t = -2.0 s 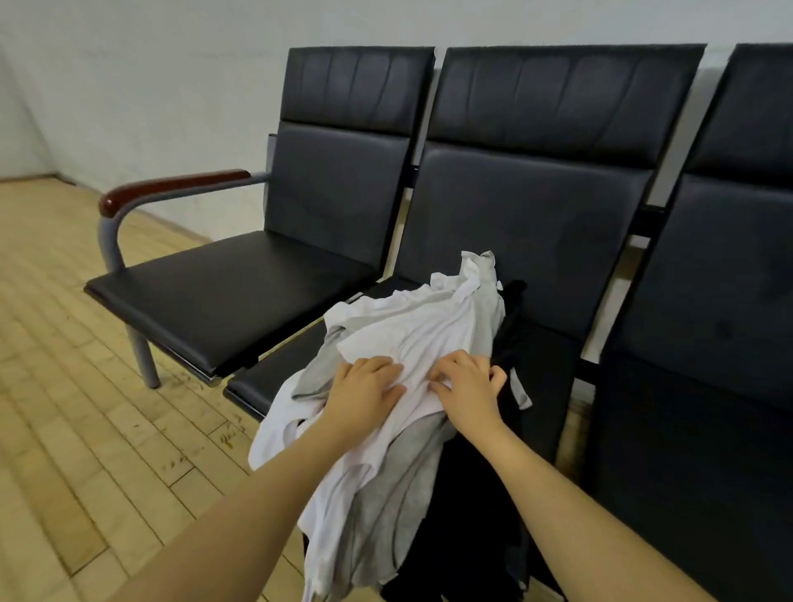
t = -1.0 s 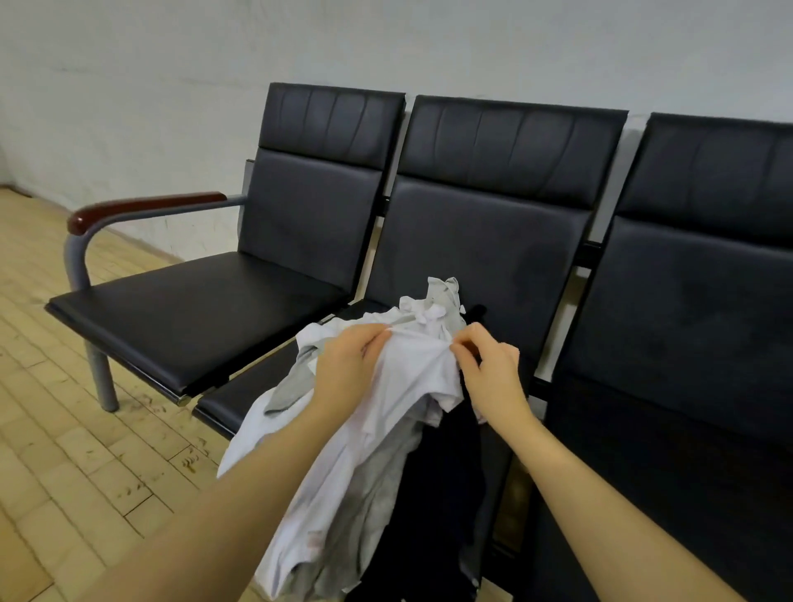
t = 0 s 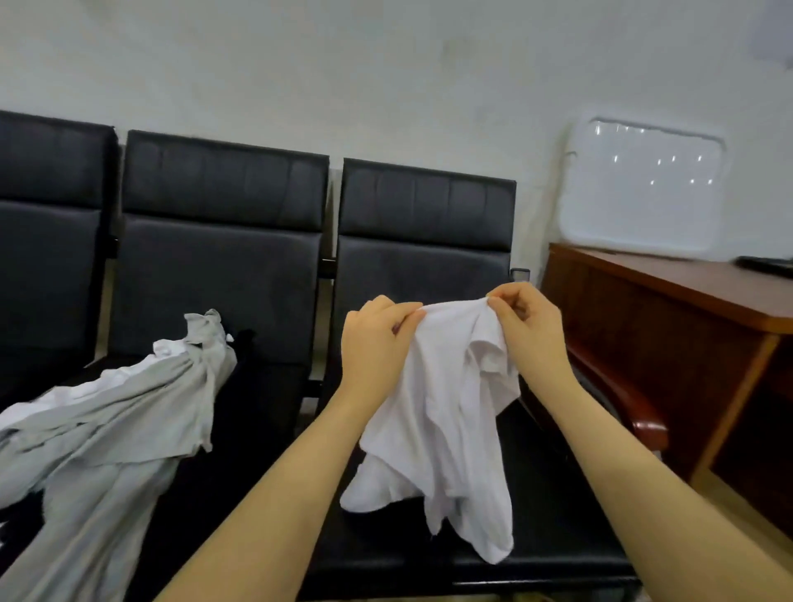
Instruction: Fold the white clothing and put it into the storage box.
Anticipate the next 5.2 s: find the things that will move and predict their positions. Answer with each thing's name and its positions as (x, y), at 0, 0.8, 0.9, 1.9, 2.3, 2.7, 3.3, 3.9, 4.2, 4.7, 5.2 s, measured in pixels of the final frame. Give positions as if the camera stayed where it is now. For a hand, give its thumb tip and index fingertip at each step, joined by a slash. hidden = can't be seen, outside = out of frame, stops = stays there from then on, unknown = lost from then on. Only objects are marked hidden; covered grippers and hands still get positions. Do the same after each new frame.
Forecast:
white tank top: (444, 416) (427, 509) (427, 514) (437, 501) (437, 495) (449, 501) (434, 485) (465, 503) (453, 507) (449, 513) (455, 509)
left hand: (416, 307)/(420, 304) (366, 441)/(359, 428) (372, 453)/(372, 445) (402, 417)/(402, 402) (405, 426)/(398, 411) (410, 442)/(405, 416) (398, 415)/(396, 398) (438, 476)/(434, 475) (420, 482)/(433, 503) (415, 507)/(420, 512) (406, 476)/(407, 478)
right hand: (494, 299)/(487, 298) (418, 455)/(416, 453) (415, 463)/(414, 459) (466, 428)/(451, 419) (443, 427)/(445, 433) (471, 443)/(471, 441) (428, 436)/(429, 443) (484, 447)/(487, 456) (453, 465)/(449, 456) (460, 480)/(456, 472) (493, 472)/(473, 451)

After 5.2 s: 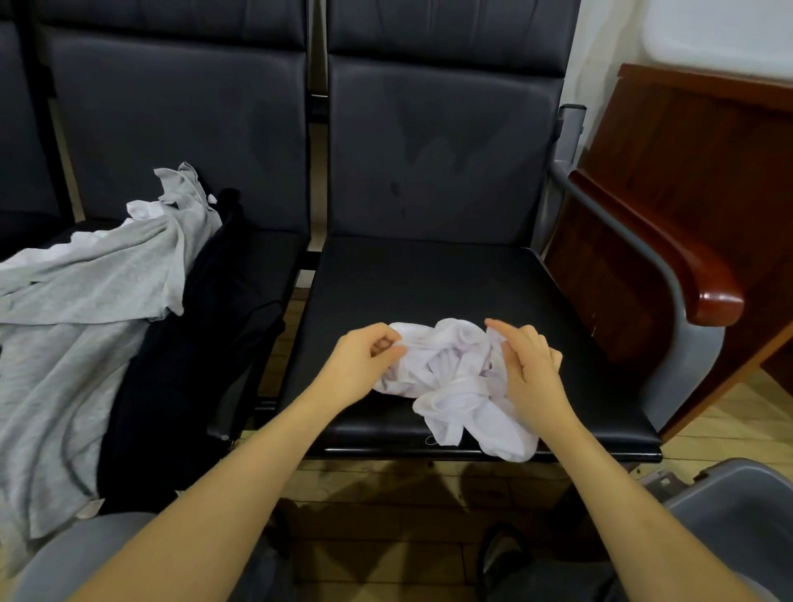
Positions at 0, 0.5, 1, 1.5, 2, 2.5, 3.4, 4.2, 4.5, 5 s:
white tank top: (458, 382) (455, 366) (476, 327) (451, 293) (439, 311) (426, 335) (468, 324) (481, 389) (439, 405) (429, 423)
left hand: (402, 348)/(404, 349) (358, 283)/(369, 273) (362, 121)/(376, 103) outside (323, 98)/(318, 101) (318, 154)/(309, 155) (295, 41)/(289, 58) (324, 154)/(319, 160) (348, 275)/(345, 277) (341, 327)/(344, 330)
right hand: (507, 346)/(486, 323) (518, 304)/(511, 295) (620, 122)/(600, 117) outside (755, 79)/(701, 79) (608, 201)/(611, 196) outside/(786, 97) (781, 160)/(746, 163) (607, 282)/(592, 283) (549, 334)/(537, 337)

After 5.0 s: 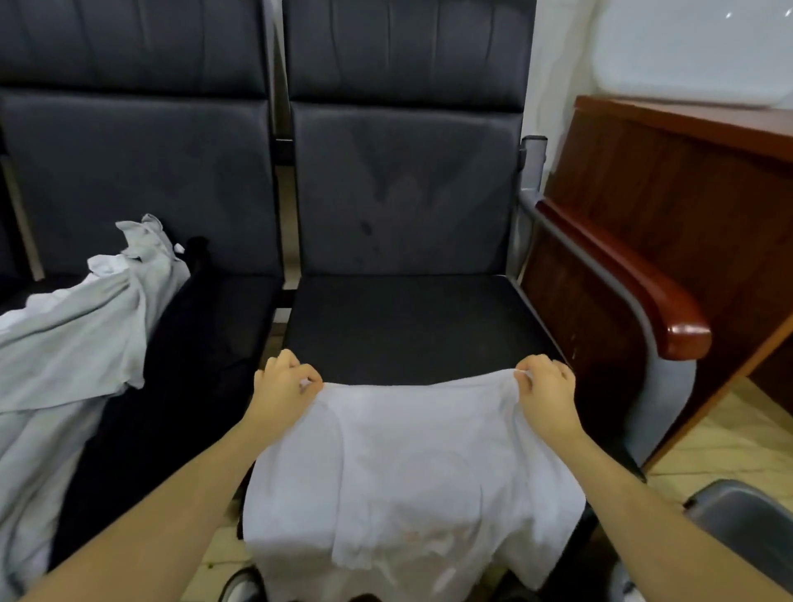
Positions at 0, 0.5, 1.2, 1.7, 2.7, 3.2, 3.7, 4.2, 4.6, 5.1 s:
white tank top: (411, 478) (410, 469) (410, 471) (411, 399) (410, 443) (414, 457) (408, 400) (402, 394) (402, 394) (404, 401)
left hand: (315, 380)/(319, 383) (320, 377)/(319, 377) (313, 347)/(316, 354) (330, 276)/(333, 282) (306, 356)/(298, 368) (323, 453)/(310, 479) (349, 414)/(333, 379) (331, 418)/(311, 400) (315, 416)/(319, 415) (307, 413)/(309, 417)
right hand: (527, 373)/(515, 377) (506, 369)/(496, 367) (529, 351)/(515, 354) (495, 277)/(489, 279) (529, 365)/(518, 368) (506, 449)/(507, 427) (474, 407)/(478, 376) (473, 424)/(481, 419) (479, 415)/(477, 418) (493, 415)/(487, 411)

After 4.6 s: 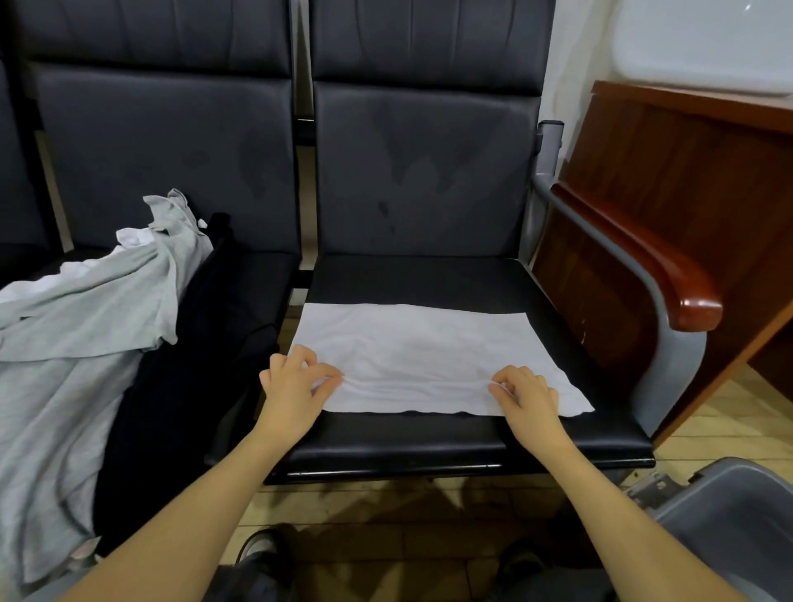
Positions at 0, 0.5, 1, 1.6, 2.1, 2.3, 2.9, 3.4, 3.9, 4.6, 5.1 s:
white tank top: (419, 360) (421, 364) (419, 367) (411, 368) (416, 367) (416, 366) (417, 377) (448, 375) (452, 379) (437, 362) (449, 368)
left hand: (335, 377)/(339, 377) (329, 373)/(330, 376) (355, 409)/(356, 399) (346, 362)/(344, 350) (316, 344)/(307, 322) (320, 337)/(319, 311) (401, 296)/(405, 270) (496, 322)/(497, 308) (436, 354)/(432, 337) (413, 368)/(409, 330) (447, 398)/(449, 367)
right hand: (492, 381)/(490, 385) (506, 381)/(501, 377) (444, 408)/(443, 392) (414, 372)/(410, 361) (427, 360)/(424, 337) (417, 365)/(413, 338) (442, 358)/(440, 342) (521, 359)/(513, 351) (467, 360)/(460, 343) (431, 363)/(426, 345) (505, 352)/(502, 354)

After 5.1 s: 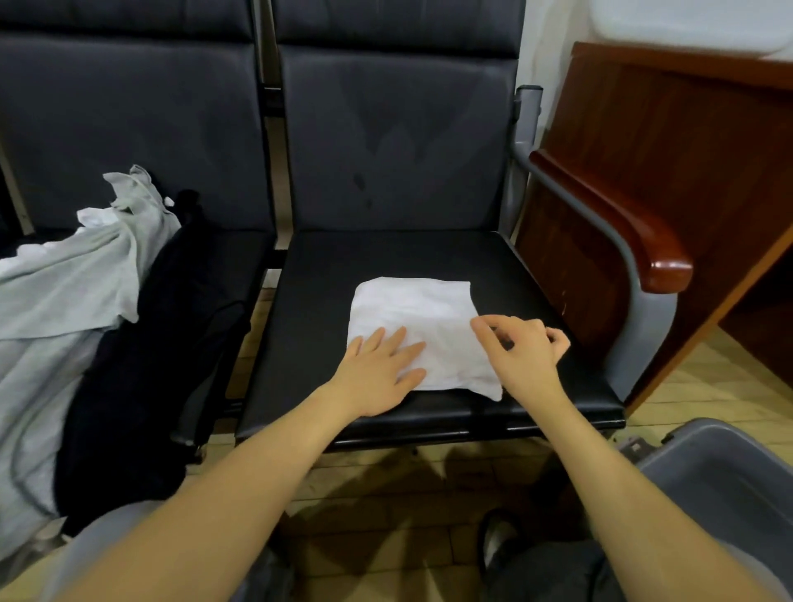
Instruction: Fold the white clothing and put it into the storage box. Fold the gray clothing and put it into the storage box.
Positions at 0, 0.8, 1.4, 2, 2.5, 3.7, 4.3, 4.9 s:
white tank top: (421, 338) (419, 357) (421, 362) (437, 345) (633, 316) (680, 583) (665, 578) (665, 578)
left hand: (420, 368)/(423, 338) (393, 355)/(388, 335) (370, 330)/(377, 304) (390, 294)/(393, 268) (567, 228)/(588, 200) (660, 534)/(679, 507) (789, 462)/outside (569, 297)/(579, 259)
right hand: (475, 319)/(473, 321) (452, 362)/(442, 363) (459, 343)/(461, 318) (488, 313)/(476, 293) (737, 295)/(741, 237) outside/(753, 593) outside (643, 320)/(638, 294)

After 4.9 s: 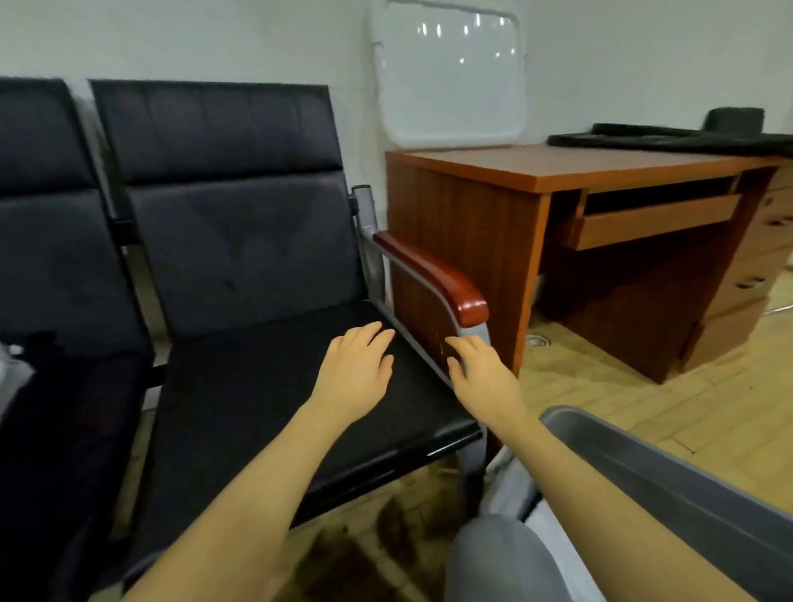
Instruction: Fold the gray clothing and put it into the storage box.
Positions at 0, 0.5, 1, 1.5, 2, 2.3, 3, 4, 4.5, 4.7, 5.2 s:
light gray garment: outside outside outside outside outside outside outside (289, 433) (295, 431) (297, 430) (296, 419)
left hand: (392, 350)/(395, 320) (74, 429)/(78, 396) outside outside outside outside outside (253, 347)/(250, 333) (232, 433)/(237, 410) (227, 441)/(232, 417) (210, 424)/(209, 402)
right hand: (449, 352)/(446, 333) (168, 385)/(167, 362) outside outside (0, 432)/outside (22, 470)/(23, 477) (44, 326)/(39, 329) (338, 353)/(339, 344) (256, 425)/(254, 399) (259, 421)/(255, 399) (229, 410)/(233, 394)

